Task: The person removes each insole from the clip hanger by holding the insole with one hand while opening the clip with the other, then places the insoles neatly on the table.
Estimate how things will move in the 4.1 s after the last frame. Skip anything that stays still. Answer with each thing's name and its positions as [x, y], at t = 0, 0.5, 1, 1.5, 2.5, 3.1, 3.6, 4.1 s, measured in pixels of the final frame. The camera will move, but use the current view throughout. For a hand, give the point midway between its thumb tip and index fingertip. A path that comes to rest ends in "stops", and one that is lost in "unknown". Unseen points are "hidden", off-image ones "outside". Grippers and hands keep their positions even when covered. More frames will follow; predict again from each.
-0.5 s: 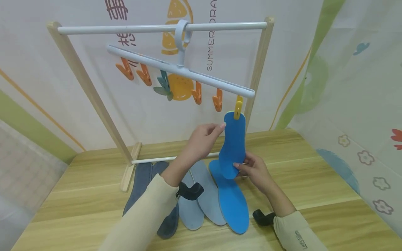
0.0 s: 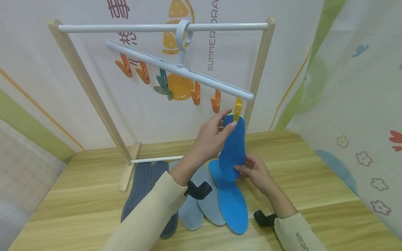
bright blue insole: [233, 148] [232, 150] [234, 151] [236, 155] [251, 181] [250, 185] [248, 186] hidden
left hand: [231, 117] [234, 101] [236, 102] [238, 99] stops
right hand: [232, 161] [232, 162] [232, 163] [236, 166] [256, 190] stops

